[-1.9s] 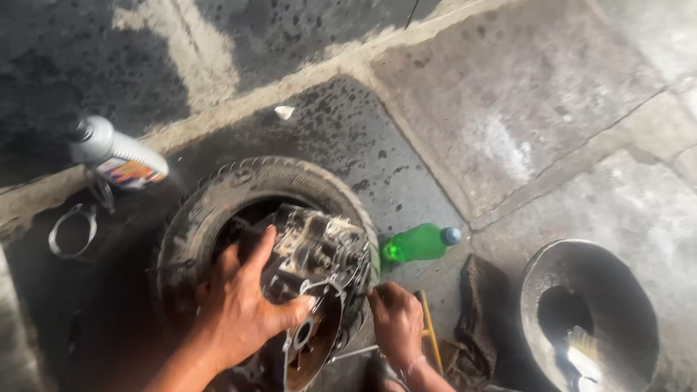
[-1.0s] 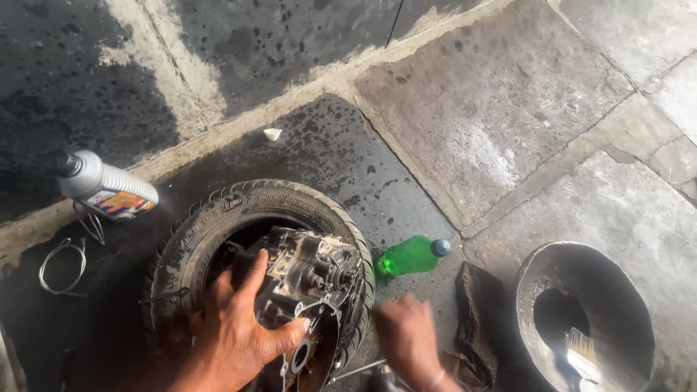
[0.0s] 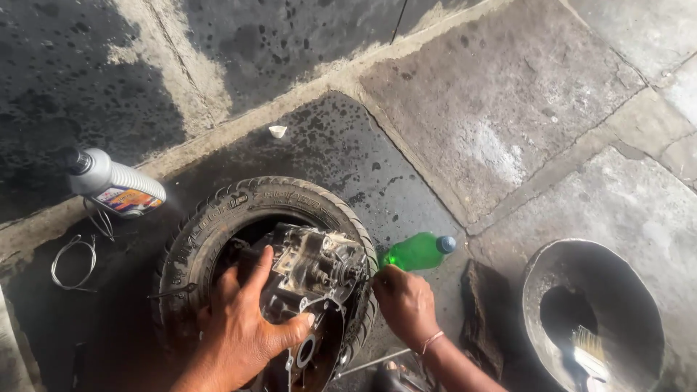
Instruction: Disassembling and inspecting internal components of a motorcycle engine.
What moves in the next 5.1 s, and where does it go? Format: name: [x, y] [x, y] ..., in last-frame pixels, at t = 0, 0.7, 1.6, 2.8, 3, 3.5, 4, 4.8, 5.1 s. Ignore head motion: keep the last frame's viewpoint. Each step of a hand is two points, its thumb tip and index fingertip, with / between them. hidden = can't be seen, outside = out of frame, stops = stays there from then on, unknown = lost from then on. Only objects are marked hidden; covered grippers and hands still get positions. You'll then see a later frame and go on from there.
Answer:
thin metal scraper blade: [368, 280] [366, 273] [362, 283] [364, 289] [363, 295] [360, 292] [365, 267] [358, 293] [371, 272]
right hand: [374, 290]/[375, 291] [374, 289]/[375, 293] [363, 292]/[367, 296] [365, 302]/[366, 303] [362, 305]/[365, 306] [372, 299]/[377, 304] [372, 278]/[376, 285] [377, 295]/[374, 290] [374, 285]/[379, 290]

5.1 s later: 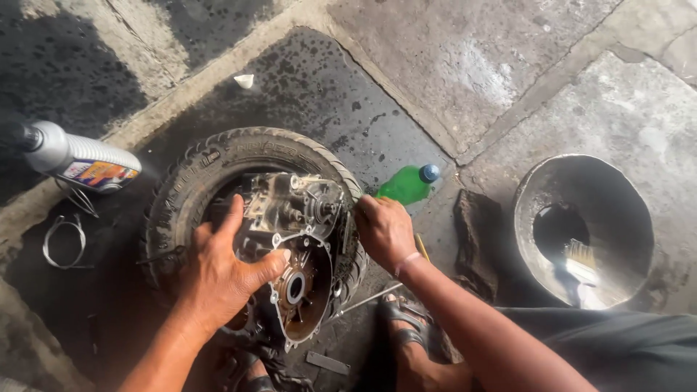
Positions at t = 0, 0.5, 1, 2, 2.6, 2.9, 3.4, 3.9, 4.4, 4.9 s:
metal engine crankcase: [285, 248] [283, 246] [276, 248] [274, 247] [269, 247] [269, 250] [272, 246] [274, 251] [274, 248] [283, 246]
thin metal scraper blade: [351, 206] [371, 208] [364, 213] [351, 222] [347, 225] [357, 209] [348, 237] [346, 270] [332, 236] [333, 248]
right hand: [355, 219]/[361, 222] [374, 214]/[375, 219] [352, 224]/[359, 233] [355, 221]/[361, 227] [359, 220]/[357, 227] [358, 214]/[363, 220] [357, 238]/[358, 235] [355, 264]/[354, 263] [344, 246]/[349, 250] [362, 269]/[364, 273]

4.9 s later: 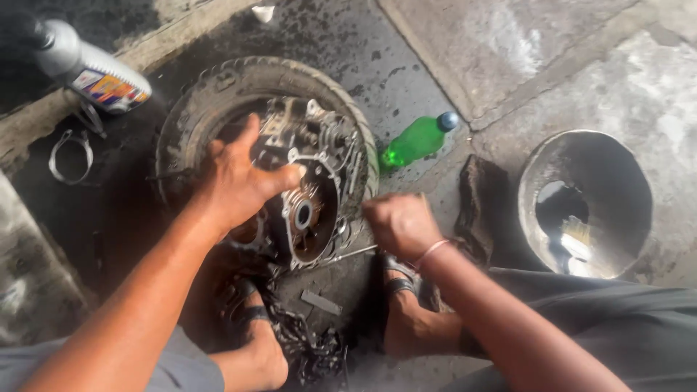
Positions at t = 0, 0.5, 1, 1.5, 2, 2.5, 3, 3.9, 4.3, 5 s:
metal engine crankcase: [294, 174] [294, 175] [290, 174] [289, 174] [289, 182] [287, 179] [283, 179] [291, 169] [317, 169] [312, 160]
thin metal scraper blade: [341, 188] [342, 200] [343, 213] [345, 212] [343, 239] hidden hidden [367, 150] [389, 124] [385, 150]
left hand: [292, 179]/[243, 121] [290, 173]/[246, 116] [290, 176]/[243, 122] [291, 180]/[243, 127] [294, 182]/[246, 126] [293, 180]/[242, 123] [287, 177]/[238, 122] [271, 195]/[234, 133] [275, 193]/[271, 145] [281, 203]/[267, 106]
right hand: [368, 210]/[370, 215] [354, 222]/[355, 223] [355, 216]/[356, 221] [354, 222]/[356, 220] [348, 244]/[348, 241] [348, 240]/[355, 245] [382, 206]/[383, 207] [379, 150]/[386, 145] [401, 127]/[404, 129] [389, 154]/[396, 153]

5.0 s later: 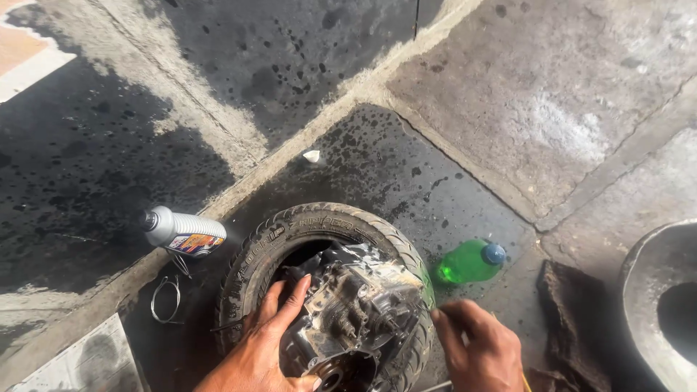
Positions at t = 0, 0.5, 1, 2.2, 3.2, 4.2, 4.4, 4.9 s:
metal engine crankcase: [348, 329] [348, 326] [346, 329] [345, 330] [362, 338] [355, 334] [354, 333] [343, 358]
thin metal scraper blade: [427, 308] [388, 320] [382, 316] [388, 314] hidden hidden hidden outside
left hand: [317, 387]/[306, 275] [321, 386]/[309, 276] [323, 388]/[310, 274] outside/[311, 276] [345, 382]/[318, 269] [545, 369]/[530, 331] [340, 351]/[333, 264] [333, 387]/[307, 275]
right hand: [431, 314]/[440, 309] [396, 334]/[400, 326] [384, 347]/[386, 346] [399, 335]/[403, 333] [406, 357]/[412, 348] unknown

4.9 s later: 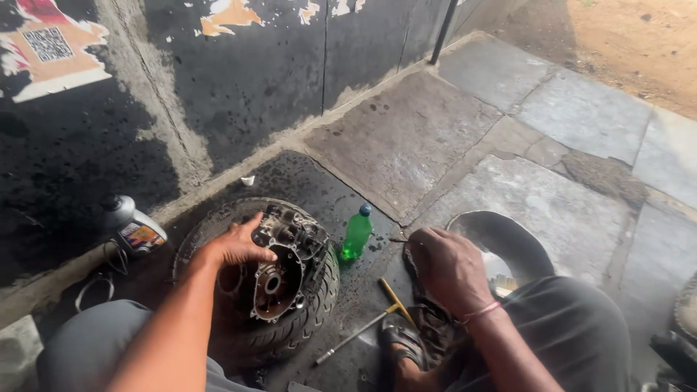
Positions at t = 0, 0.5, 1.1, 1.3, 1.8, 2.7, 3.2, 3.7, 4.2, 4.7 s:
metal engine crankcase: [280, 256] [284, 252] [286, 243] [285, 241] [285, 237] [283, 241] [285, 245] [285, 241] stops
thin metal scraper blade: [399, 240] [328, 262] [309, 242] [307, 232] [304, 242] [298, 260] [299, 262] [296, 260] [299, 265] [289, 260]
left hand: [275, 261]/[258, 213] [280, 238]/[255, 218] [278, 239]/[254, 217] [282, 242]/[257, 215] stops
right hand: [410, 248]/[413, 245] [331, 257]/[333, 261] [311, 243]/[314, 243] [309, 241]/[313, 239] [307, 246]/[307, 248] [304, 258]/[303, 261] [301, 262]/[303, 267] [303, 258]/[302, 266] [299, 264]/[299, 270] [305, 260]/[303, 264]

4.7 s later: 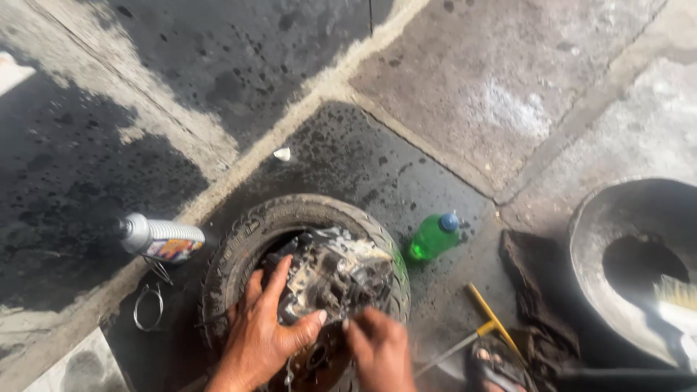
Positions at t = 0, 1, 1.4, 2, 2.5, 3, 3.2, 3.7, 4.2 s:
thin metal scraper blade: [338, 321] [343, 328] [383, 313] [353, 323] [352, 323] [364, 320] [356, 317] [352, 325] [354, 312]
right hand: [361, 321]/[359, 324] [355, 327]/[359, 337] [386, 319]/[390, 322] [367, 321]/[369, 332] [366, 326]/[370, 326] [370, 328]/[373, 321] [369, 326]/[376, 322] [373, 323]/[372, 323] [366, 325]/[372, 326]

